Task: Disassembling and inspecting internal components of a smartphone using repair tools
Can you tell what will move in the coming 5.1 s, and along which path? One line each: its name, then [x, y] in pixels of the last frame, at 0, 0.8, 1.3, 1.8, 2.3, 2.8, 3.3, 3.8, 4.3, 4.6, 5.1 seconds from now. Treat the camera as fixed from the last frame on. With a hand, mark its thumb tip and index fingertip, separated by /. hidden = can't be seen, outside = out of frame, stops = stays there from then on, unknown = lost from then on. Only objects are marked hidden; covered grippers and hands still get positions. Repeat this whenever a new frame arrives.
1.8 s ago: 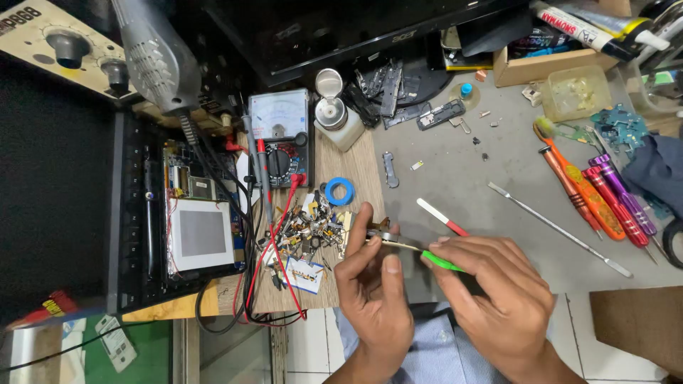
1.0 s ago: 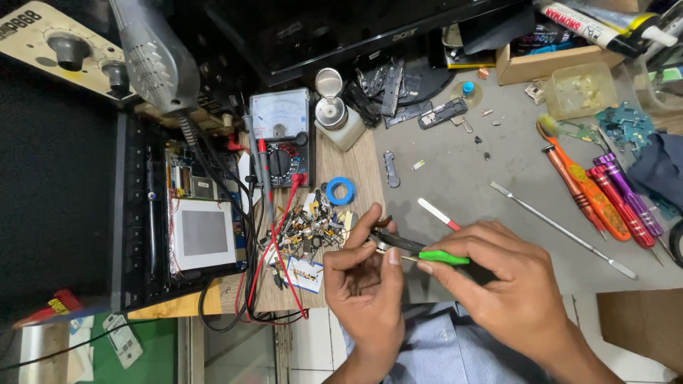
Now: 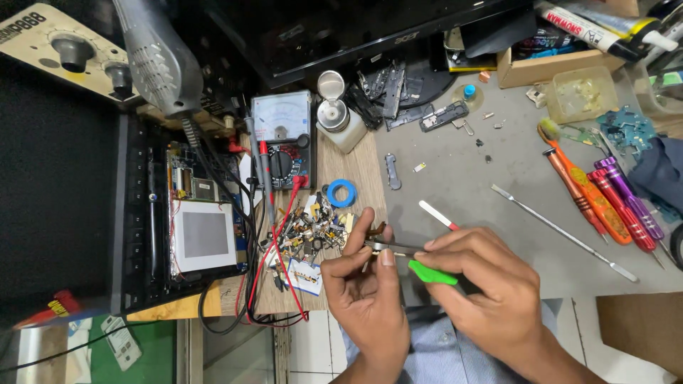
green pry tool: [431, 273] [444, 262] [462, 277] [449, 280] [436, 277] [433, 281] [438, 278] [438, 280] [446, 274] [444, 276] [433, 274]
left hand: [385, 257]/[370, 262] [400, 259]/[378, 262] [391, 251]/[370, 257] [403, 254]/[376, 257] [394, 249]/[367, 255] [395, 253]/[365, 256] [394, 248]/[394, 225] [397, 249]/[390, 222] [393, 253]/[392, 228] [395, 248]/[383, 216] [392, 249]/[387, 221]
right hand: [422, 266]/[421, 257] [426, 268]/[427, 259] [442, 268]/[452, 264] [447, 266]/[447, 266] [441, 263]/[435, 264] [442, 272]/[433, 268] [441, 271]/[435, 264] [452, 269]/[437, 264] [441, 268]/[437, 266] [446, 265]/[442, 265] [441, 261]/[428, 260]

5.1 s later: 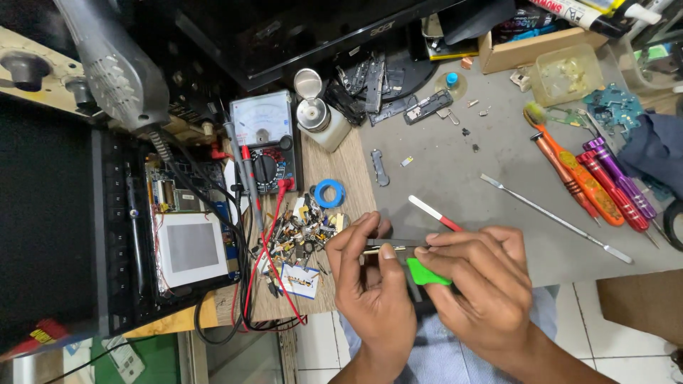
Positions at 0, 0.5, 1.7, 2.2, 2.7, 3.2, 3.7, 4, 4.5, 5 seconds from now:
opened smartphone: [404, 246] [409, 245] [409, 247] [415, 246] [413, 242] [421, 245] [417, 244] [419, 244] [407, 243] [416, 247]
green pry tool: [425, 272] [432, 271] [440, 262] [450, 257] [441, 267] [455, 253] [449, 263] [456, 251] [439, 265] [452, 256]
right hand: [432, 257]/[419, 258] [430, 260]/[426, 263] [427, 257]/[433, 257] [428, 255]/[435, 255] [449, 259]/[435, 252] [433, 258]/[439, 253] [432, 253]/[438, 252] [433, 260]/[440, 252] [426, 254]/[430, 252] [429, 260]/[436, 257]

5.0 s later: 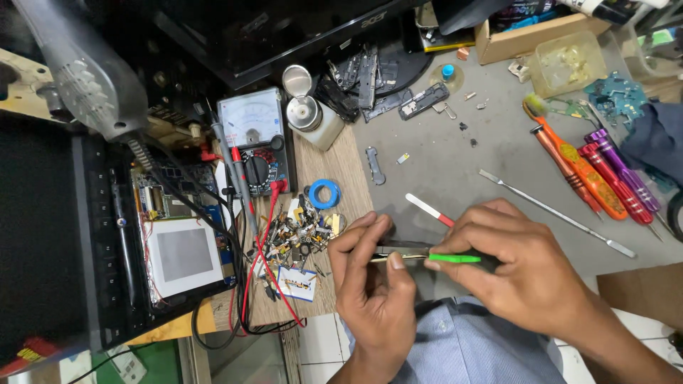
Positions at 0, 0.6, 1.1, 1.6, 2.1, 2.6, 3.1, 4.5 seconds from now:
opened smartphone: [416, 251] [419, 252] [418, 247] [417, 250] [414, 249] [414, 247] [415, 250] [393, 264]
green pry tool: [454, 258] [448, 244] [457, 238] [447, 263] [445, 262] [441, 254] [444, 249] [484, 216]
left hand: [393, 254]/[383, 220] [389, 251]/[381, 218] [390, 247]/[367, 206] [395, 251]/[373, 213] [392, 254]/[376, 219] [389, 250]/[373, 215] [392, 255]/[376, 218] [344, 269]/[380, 254]
right hand: [431, 263]/[437, 260] [431, 263]/[433, 256] [450, 248]/[439, 233] [445, 265]/[436, 251] [441, 266]/[428, 252] [436, 263]/[419, 251] [438, 263]/[426, 261] [507, 219]/[473, 196]

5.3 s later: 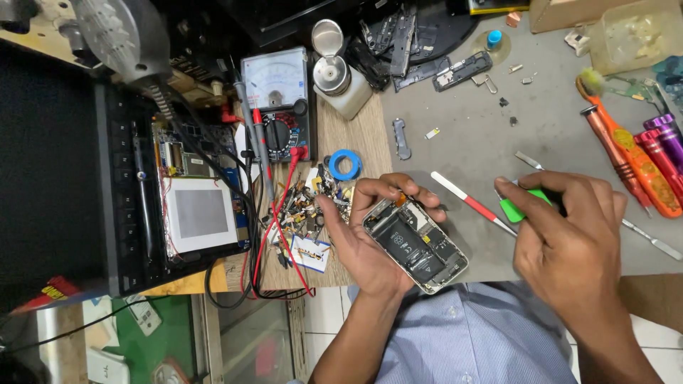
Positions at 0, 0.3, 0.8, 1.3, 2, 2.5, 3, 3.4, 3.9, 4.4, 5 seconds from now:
opened smartphone: [416, 244] [417, 246] [422, 249] [424, 251] [413, 253] [414, 232] stops
red and silver tweezers: [475, 204] [475, 204] [475, 204] [475, 204] [475, 204] [475, 204] [475, 204] [475, 204] [475, 204] [561, 211] [484, 308]
left hand: [324, 199]/[394, 204] [322, 198]/[398, 201] [338, 185]/[412, 195] [351, 183]/[418, 198] [341, 190]/[399, 203] [353, 187]/[417, 165] [356, 189]/[417, 167] [352, 198]/[413, 171] [348, 194]/[405, 172] [342, 199]/[404, 170] [381, 192]/[408, 171]
right hand: [543, 209]/[499, 184] [545, 210]/[499, 184] [538, 209]/[502, 184] [553, 214]/[508, 194] [465, 279]/[468, 234] [464, 266]/[462, 238] [486, 282]/[482, 235] [471, 290]/[462, 246] [540, 248]/[543, 226] [551, 231]/[564, 215] [448, 273]/[457, 270]

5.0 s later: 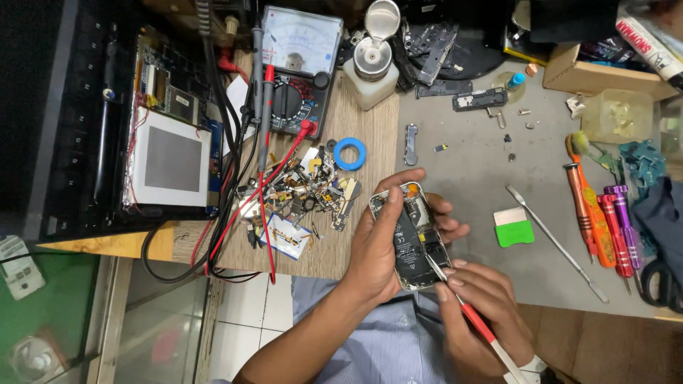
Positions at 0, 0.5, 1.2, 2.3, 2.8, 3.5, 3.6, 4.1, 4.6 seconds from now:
red and silver tweezers: [477, 321] [466, 321] [458, 311] [455, 325] [455, 327] [461, 324] [462, 325] [466, 325] [463, 332]
left hand: [397, 191]/[422, 177] [391, 189]/[423, 177] [393, 187]/[422, 176] [394, 188]/[424, 178] [385, 193]/[424, 177] [385, 193]/[424, 179] [383, 192]/[425, 178] [382, 191]/[426, 180] [371, 190]/[419, 182]
right hand: [439, 283]/[451, 281] [431, 277]/[439, 277] [423, 271]/[436, 270] [419, 289]/[427, 272] [419, 286]/[430, 275] [433, 277]/[440, 270] [436, 274]/[442, 270] [439, 279]/[444, 271] [425, 286]/[435, 275]

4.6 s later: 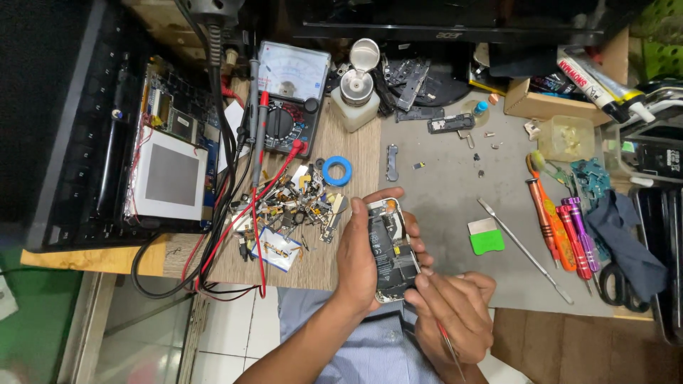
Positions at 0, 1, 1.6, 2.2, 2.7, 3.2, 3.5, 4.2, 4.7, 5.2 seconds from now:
red and silver tweezers: [443, 331] [442, 322] [457, 310] [449, 310] [451, 303] [456, 301] [451, 304] [453, 305] [441, 294] [436, 311]
left hand: [356, 201]/[400, 195] [332, 208]/[381, 192] [326, 211]/[381, 199] [333, 215]/[389, 197] [330, 217]/[395, 199] [329, 220]/[392, 198] [333, 229]/[398, 205] [333, 231]/[398, 205] [347, 239]/[410, 214] [336, 223]/[397, 200]
right hand: [407, 290]/[416, 279] [414, 280]/[419, 275] [418, 295]/[441, 273] [417, 267]/[435, 278] [419, 257]/[437, 271] [431, 262]/[445, 270] [423, 263]/[441, 276] [423, 266]/[443, 274] [435, 264]/[439, 266] [428, 280]/[433, 286]

